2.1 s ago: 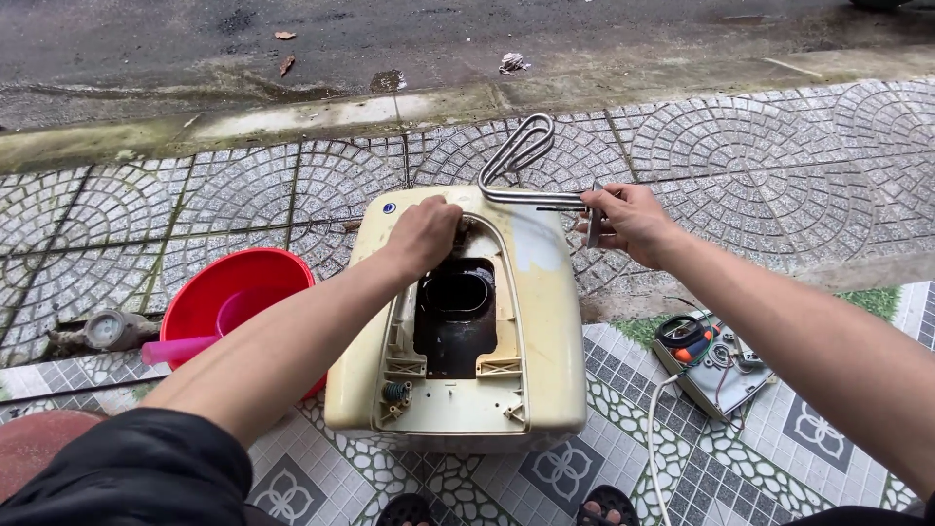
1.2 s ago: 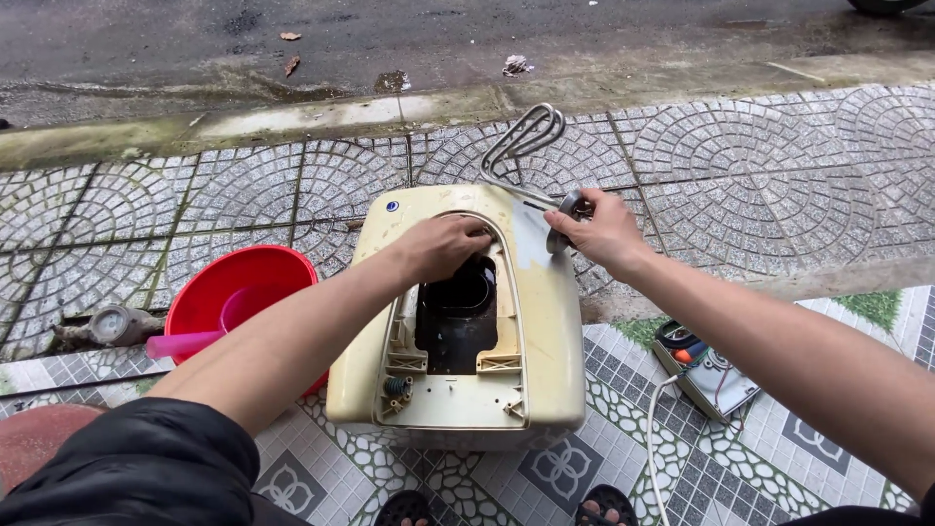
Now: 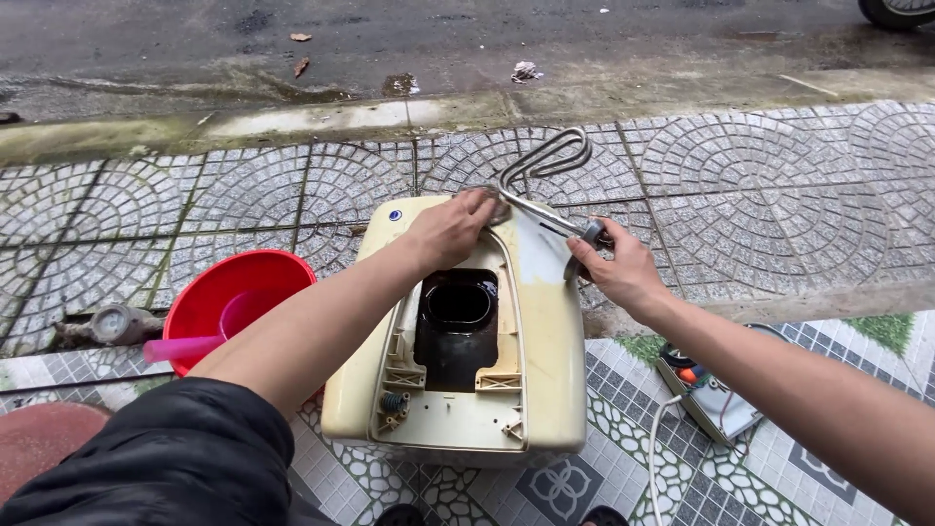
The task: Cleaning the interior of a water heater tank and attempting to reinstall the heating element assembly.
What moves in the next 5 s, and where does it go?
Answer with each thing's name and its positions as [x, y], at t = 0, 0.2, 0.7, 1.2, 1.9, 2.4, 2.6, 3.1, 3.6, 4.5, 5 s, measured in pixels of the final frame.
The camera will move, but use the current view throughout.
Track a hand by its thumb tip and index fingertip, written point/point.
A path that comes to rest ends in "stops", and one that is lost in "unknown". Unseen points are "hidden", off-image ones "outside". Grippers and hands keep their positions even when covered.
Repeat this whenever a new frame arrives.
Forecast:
metal heating element: [541, 197] [540, 195] [546, 196] [546, 199] [514, 197] [444, 215] [461, 223] [438, 213] [462, 259] [462, 260] [466, 271]
brown scrubbing rag: [495, 207] [419, 209] [367, 341] [480, 206] [549, 386] [526, 240] [478, 261] [508, 253] [414, 205] [424, 279] [455, 227]
left hand: [461, 223]/[485, 199] [407, 239]/[419, 209] [331, 386]/[367, 335] [455, 228]/[475, 208] [553, 357]/[544, 362] [500, 255]/[511, 253] [456, 257]/[459, 266] [496, 258]/[493, 261] [396, 198]/[397, 201] [437, 261]/[413, 260] [451, 202]/[446, 202]
right hand: [565, 238]/[592, 222] [568, 242]/[594, 225] [563, 252]/[588, 233] [570, 241]/[594, 225] [551, 236]/[566, 223] [509, 262]/[516, 237] [511, 265]/[518, 236] [507, 279]/[523, 235] [527, 273]/[538, 226] [519, 281]/[528, 235] [524, 283]/[530, 236]

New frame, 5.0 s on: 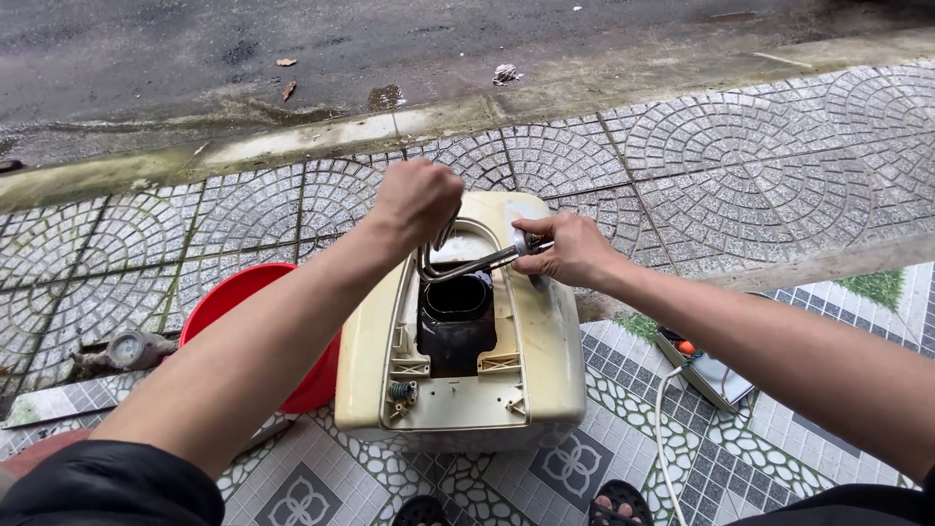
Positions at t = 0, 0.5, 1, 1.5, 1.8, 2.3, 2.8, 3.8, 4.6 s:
metal heating element: [460, 263] [473, 261] [453, 272] [469, 284] [474, 258] [476, 243] [478, 248] [491, 254] [487, 249]
brown scrubbing rag: [447, 224] [436, 212] [422, 198] [428, 301] [437, 290] [440, 274] [452, 253] hidden [466, 271]
left hand: [442, 200]/[437, 200] [440, 271]/[429, 276] [437, 194]/[447, 182] [443, 287]/[433, 269] [443, 273]/[433, 254] [439, 272]/[434, 257] [450, 230]/[451, 226] [461, 260]/[460, 271] [457, 236]/[453, 250]
right hand: [516, 268]/[518, 225] [511, 272]/[515, 224] [522, 294]/[508, 245] [529, 318]/[499, 301] [528, 298]/[520, 309] [526, 322]/[525, 287] [518, 306]/[522, 294] stops

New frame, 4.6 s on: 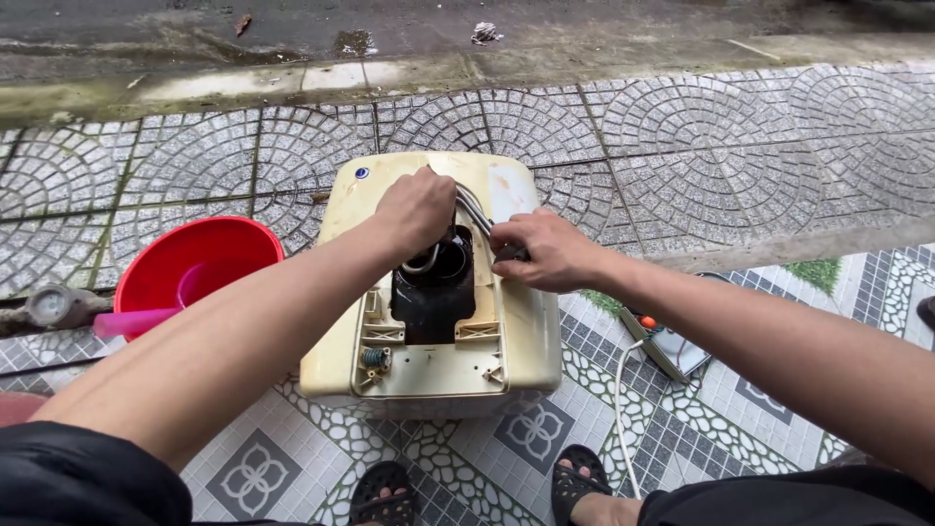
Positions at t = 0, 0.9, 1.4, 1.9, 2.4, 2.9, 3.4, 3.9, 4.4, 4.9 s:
metal heating element: [469, 210] [455, 219] [449, 207] [463, 201] [453, 201] [465, 200] [459, 201] [462, 202] [463, 202] [450, 198]
brown scrubbing rag: [444, 234] [440, 198] [410, 249] [428, 261] [425, 264] [423, 267] [424, 252] [424, 252] [430, 249] [429, 233]
left hand: [437, 195]/[431, 210] [441, 181]/[440, 174] [405, 229]/[402, 233] [430, 215]/[429, 217] [412, 204]/[408, 209] [443, 213]/[436, 223] [425, 220]/[421, 219] [439, 202]/[430, 207] [431, 193]/[427, 206] [419, 247]/[418, 233]

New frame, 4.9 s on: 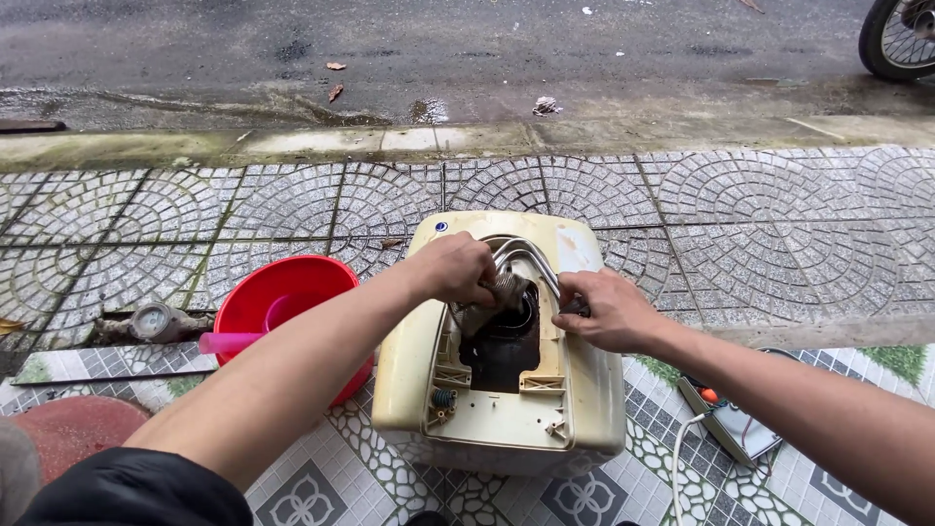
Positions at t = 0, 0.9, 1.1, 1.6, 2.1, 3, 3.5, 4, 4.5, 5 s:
metal heating element: [523, 257] [527, 261] [544, 276] [564, 290] [538, 266] [510, 263] [515, 259] [523, 255] stops
brown scrubbing rag: [501, 288] [519, 252] [541, 266] [552, 285] [538, 258] [465, 287] [488, 273] [503, 275] [500, 271] [469, 268]
left hand: [492, 299]/[490, 286] [503, 238]/[499, 247] [527, 249]/[527, 259] [555, 286]/[555, 291] [530, 239]/[524, 245] [463, 296]/[459, 282] [484, 276]/[484, 282] [511, 265]/[499, 282] [507, 255]/[500, 255] [473, 261]/[472, 258]

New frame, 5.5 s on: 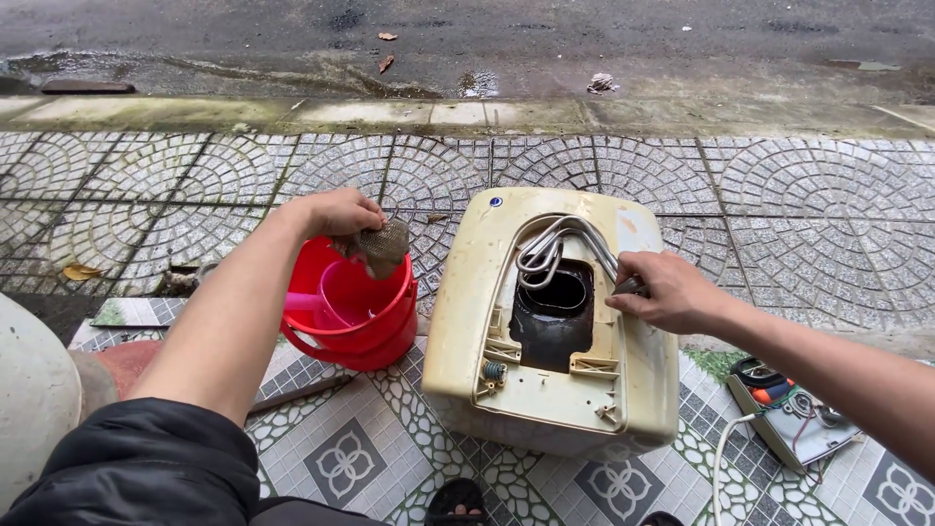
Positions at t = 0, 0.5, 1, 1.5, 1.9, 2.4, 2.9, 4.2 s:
metal heating element: [564, 245] [578, 238] [585, 239] [589, 241] [570, 247] [571, 244] [564, 240] [675, 172]
brown scrubbing rag: [378, 245] [511, 244] [534, 259] [525, 274] [434, 256] [365, 405] stops
pink plastic water scoop: [345, 294] [345, 294] [345, 294] [345, 294] [345, 294] [356, 293] [347, 290] [442, 184]
left hand: [383, 231]/[389, 237] [511, 215]/[520, 217] [553, 256]/[554, 229] [555, 241]/[548, 239] [464, 258]/[445, 246] [333, 282]/[315, 273] [331, 294]/[324, 283] [380, 159]/[363, 146]
right hand: [613, 303]/[623, 294] [614, 301]/[621, 293] [611, 302]/[616, 294] [610, 302]/[614, 292] [613, 300]/[618, 294] [615, 298]/[621, 293] [615, 298]/[623, 291] [691, 217]/[716, 216]

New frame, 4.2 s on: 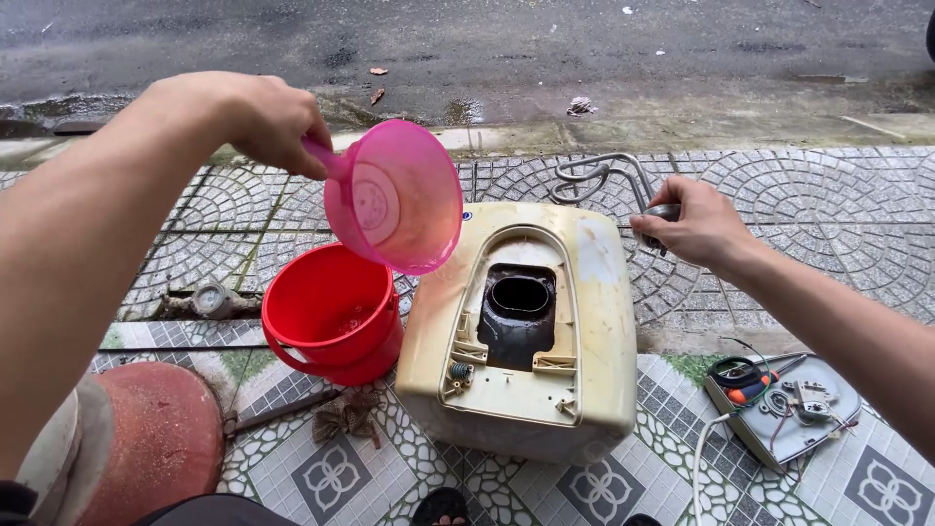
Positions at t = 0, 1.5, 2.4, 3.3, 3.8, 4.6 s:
metal heating element: [614, 181] [680, 190] [675, 200] [647, 195] [679, 188] [726, 183]
pink plastic water scoop: [392, 196] [564, 118] [338, 250] [331, 283] [345, 296] [510, 156]
left hand: [339, 177]/[327, 167] [455, 109]/[447, 119] [299, 248]/[270, 255] [295, 280]/[295, 266] [317, 316]/[306, 316] [426, 161]/[425, 144]
right hand: [631, 221]/[653, 219] [683, 220]/[702, 219] [679, 230]/[699, 228] [661, 235]/[681, 231] [689, 222]/[710, 218] [727, 213]/[750, 214]

